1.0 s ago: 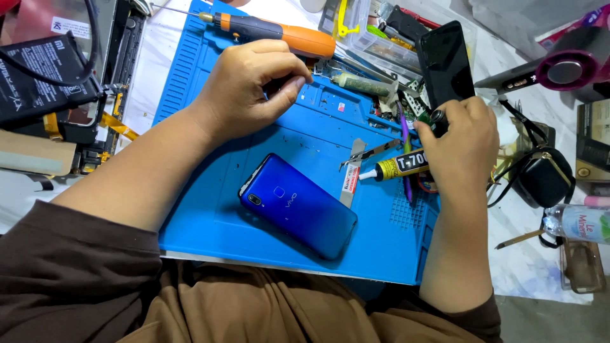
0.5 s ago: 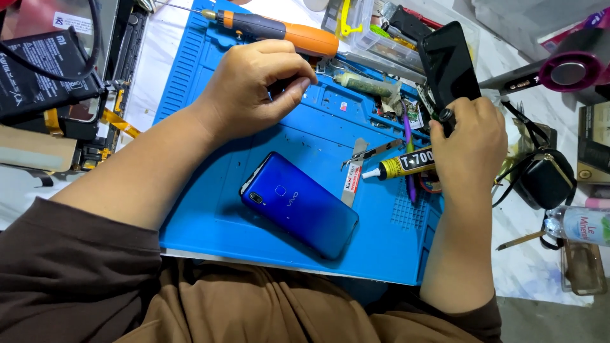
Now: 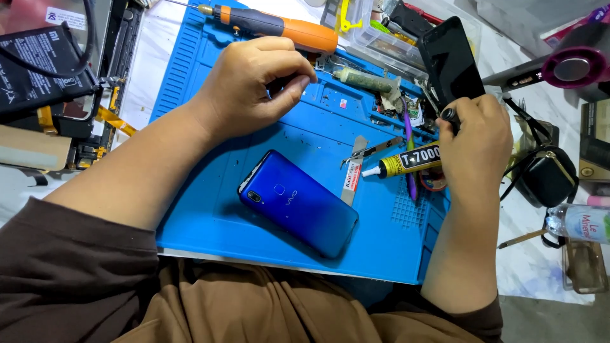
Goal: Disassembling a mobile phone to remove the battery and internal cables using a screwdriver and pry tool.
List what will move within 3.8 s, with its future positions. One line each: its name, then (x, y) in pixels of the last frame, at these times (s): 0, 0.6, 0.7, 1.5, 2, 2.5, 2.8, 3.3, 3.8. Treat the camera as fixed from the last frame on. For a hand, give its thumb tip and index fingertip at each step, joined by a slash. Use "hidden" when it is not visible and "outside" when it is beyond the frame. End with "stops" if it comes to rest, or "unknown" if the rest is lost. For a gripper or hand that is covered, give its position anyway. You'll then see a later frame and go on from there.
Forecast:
precision screwdriver with black cap: (449, 116) (448, 117) (448, 117) (431, 123) (400, 128) (422, 119) (449, 121) (407, 184) (416, 183)
small tape-wrapped screw magnet: (392, 96) (392, 96) (392, 96) (392, 96) (394, 94) (405, 99) (414, 95) (359, 140) (335, 117)
left hand: (307, 77)/(310, 82) (308, 77)/(310, 82) (308, 77)/(311, 83) (310, 80)/(312, 86) (309, 87)/(310, 90) (310, 90)/(311, 93) (312, 94)/(314, 97) (345, 150)/(350, 126) (332, 113)/(330, 111)
right hand: (444, 119)/(450, 119) (451, 121)/(446, 116) (447, 121)/(444, 116) (422, 132)/(429, 127) (419, 132)/(396, 113) (429, 125)/(412, 93) (430, 113)/(423, 96) (373, 158)/(372, 149) (412, 171)/(379, 143)

